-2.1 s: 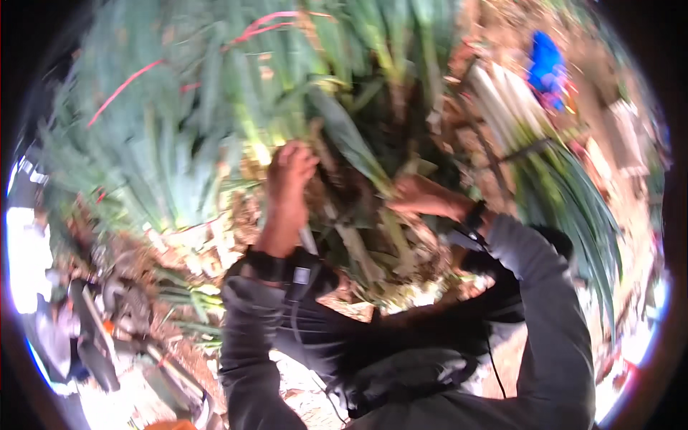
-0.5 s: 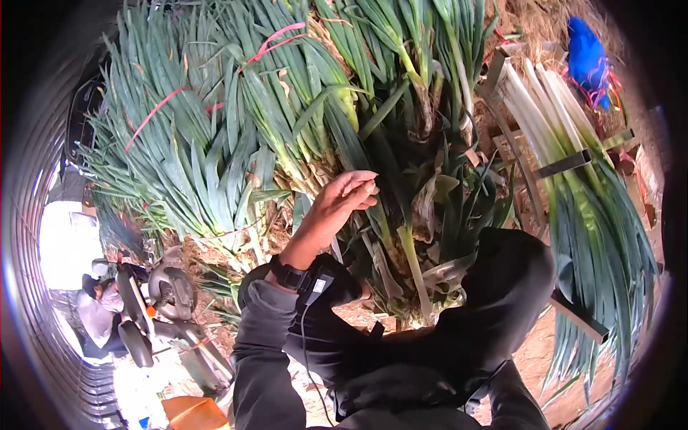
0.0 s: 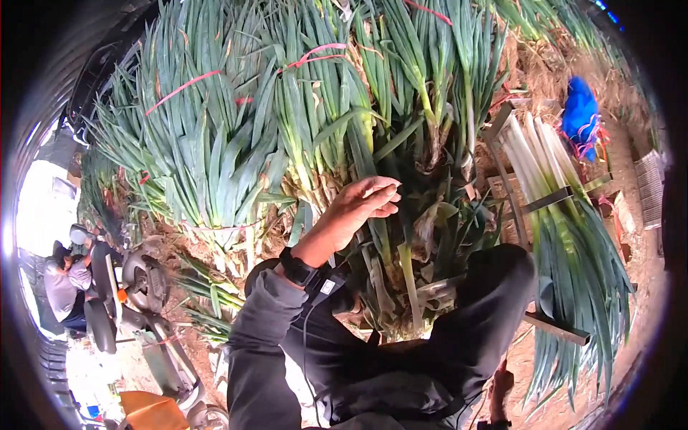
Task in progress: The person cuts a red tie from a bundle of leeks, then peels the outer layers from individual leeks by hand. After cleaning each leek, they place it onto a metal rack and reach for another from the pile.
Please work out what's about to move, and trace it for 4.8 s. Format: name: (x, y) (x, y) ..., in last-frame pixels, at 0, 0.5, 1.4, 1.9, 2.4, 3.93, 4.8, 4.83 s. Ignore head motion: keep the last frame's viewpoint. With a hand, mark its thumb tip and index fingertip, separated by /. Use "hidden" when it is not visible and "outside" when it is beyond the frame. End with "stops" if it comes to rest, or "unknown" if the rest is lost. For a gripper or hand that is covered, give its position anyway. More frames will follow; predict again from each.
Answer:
red plastic tie: (305, 58) (305, 58) (305, 58) (306, 42) (267, 91) stops
long knife: (503, 363) (567, 228) (334, 83) (336, 77) (481, 69) hidden hidden hidden
left hand: (389, 187)/(397, 185) (347, 182)/(364, 178) (346, 216)/(362, 204) (358, 193)/(373, 185) (372, 220)/(386, 206) (289, 163)/(297, 154) (270, 182)/(283, 171) (271, 181)/(284, 170)
right hand: (494, 373)/(497, 375) (568, 287)/(572, 261) (349, 112)/(353, 103) (345, 105)/(353, 108) (516, 126)/(517, 118) (523, 296)/(526, 292) (378, 251)/(387, 238) (380, 250)/(391, 236)

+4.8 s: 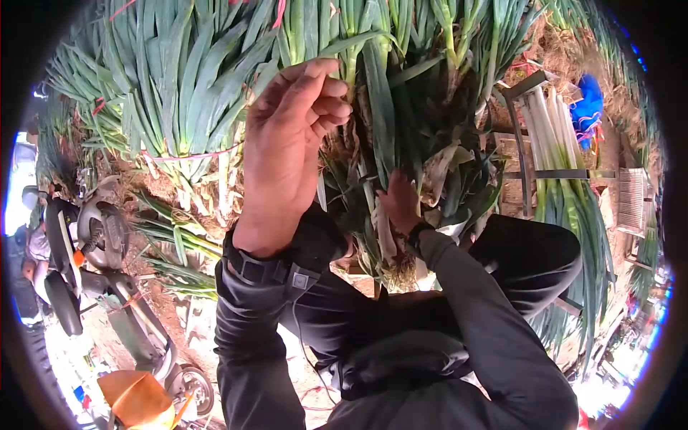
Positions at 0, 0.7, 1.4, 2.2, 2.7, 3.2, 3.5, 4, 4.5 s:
thick leek with roots: hidden (489, 144) (406, 105) (328, 75) (284, 89) (292, 83) (245, 74) (245, 84) (316, 54)
narrow leek leaf with sheath: hidden hidden hidden (404, 144) (408, 151) (413, 159) (398, 157) (402, 153) (383, 134)
left hand: (311, 77)/(330, 67) (407, 75)/(408, 79) (361, 37)/(397, 35) (333, 29)/(309, 6) (239, 47)/(240, 44) (258, 27)/(246, 25) (210, 19)/(209, 17) (177, 40)/(216, 6) (218, 15)/outside
right hand: (377, 188)/(390, 173) (500, 174)/(495, 159) (438, 129)/(416, 111) (413, 193)/(410, 182) (379, 215)/(377, 200) (439, 233)/(439, 228) (433, 214)/(433, 195) (393, 206)/(371, 186) (417, 167)/(416, 153)

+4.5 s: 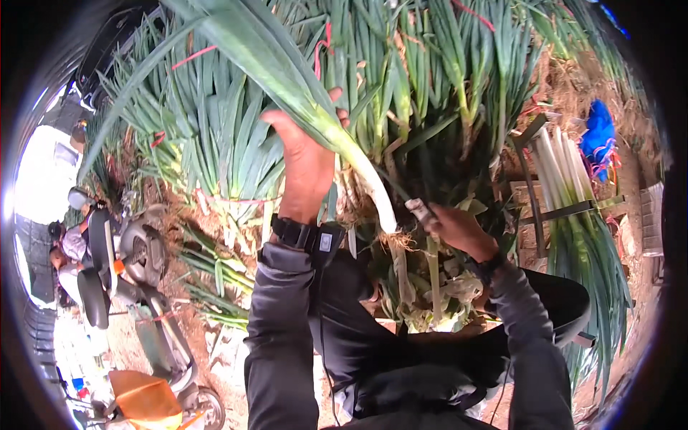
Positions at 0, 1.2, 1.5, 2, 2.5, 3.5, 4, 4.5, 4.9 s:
thick leek with roots: (335, 134) (315, 127) (345, 133) (338, 141) (345, 126) (317, 128) (296, 136) (344, 135) (354, 142)
narrow leek leaf with sheath: (400, 191) (411, 204) (374, 231) (359, 226) (378, 224) (365, 226) stops
long thin leek leaf: hidden hidden hidden hidden (421, 205) (417, 208) (418, 187) hidden hidden
left hand: (266, 105)/(313, 86) (308, 101)/(302, 90) (300, 97)/(325, 87) (304, 99)/(314, 89) (318, 97)/(309, 83) (281, 94)/(309, 82) (259, 103)/(280, 91) (266, 103)/(303, 79) (298, 94)/(330, 78)
right hand: (429, 219)/(428, 207) (440, 261)/(439, 252) (381, 196)/(380, 169) (395, 205)/(392, 189) (436, 261)/(436, 252) (450, 241)/(452, 231) (408, 236)/(401, 225) (386, 190)/(390, 165) (379, 179)/(377, 166)

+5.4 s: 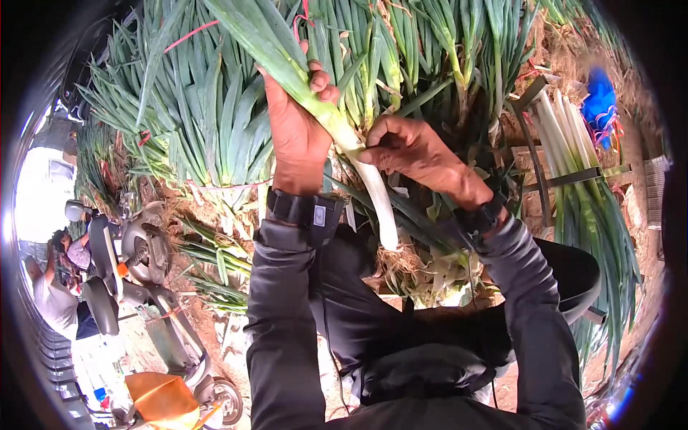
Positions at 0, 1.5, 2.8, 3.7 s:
thick leek with roots: (331, 118) (292, 104) (332, 91) hidden
long thin leek leaf: hidden (442, 180) hidden (409, 176)
left hand: (264, 72)/(310, 46) (237, 62)/(249, 62) (286, 75)/(288, 62) (422, 124)/(426, 122)
right hand: (366, 161)/(369, 152) (448, 277)/(448, 269) (400, 141)/(387, 143) unknown

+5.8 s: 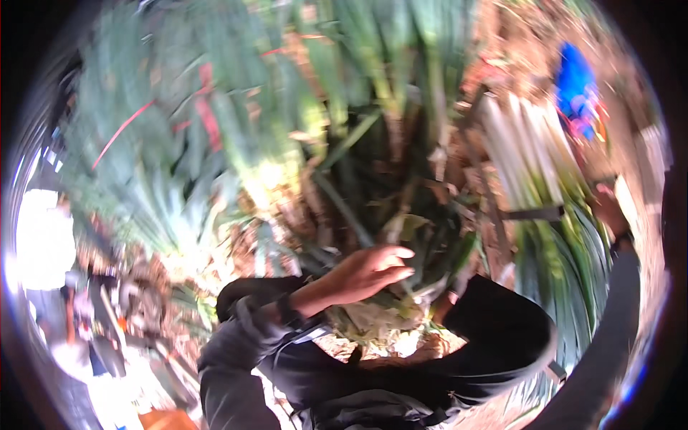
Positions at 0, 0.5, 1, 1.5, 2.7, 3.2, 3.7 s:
left hand: (405, 276)/(409, 257) (230, 259)/(248, 235) (127, 261)/(136, 248) (125, 351)/(129, 345) (70, 353)/(75, 332) (82, 364)/(78, 362) (100, 342)/(97, 331)
right hand: (602, 198)/(601, 190) (427, 162)/(431, 151) (272, 245)/(279, 243) (342, 248)/(339, 238) (358, 267)/(345, 251) (329, 217)/(317, 198) outside

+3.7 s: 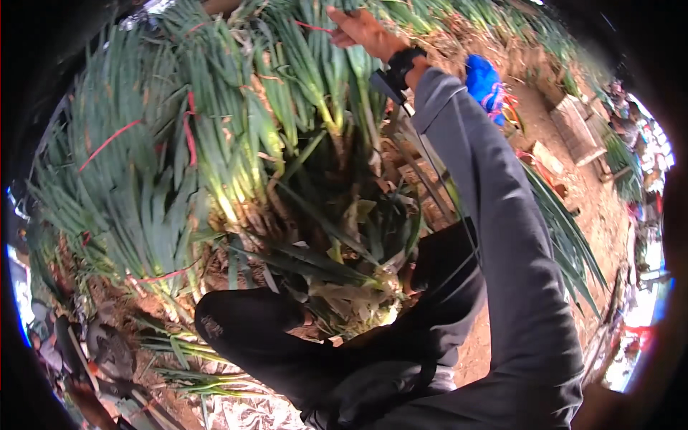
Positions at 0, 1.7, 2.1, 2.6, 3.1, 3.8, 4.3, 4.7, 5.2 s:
left hand: (75, 373)/(71, 361) (57, 320)/(66, 300) (52, 313)/(59, 284) (65, 307)/(76, 279) (73, 313)/(82, 294) (81, 324)/(88, 308) (79, 317)/(85, 302) (79, 288)/(92, 277) (70, 283)/(83, 262)
right hand: (331, 13)/(330, 25) (421, 133)/(413, 124) (419, 166)/(409, 154) (417, 169)/(406, 160) (396, 165)/(380, 159) (427, 160)/(416, 153) (424, 164)/(408, 156) stops

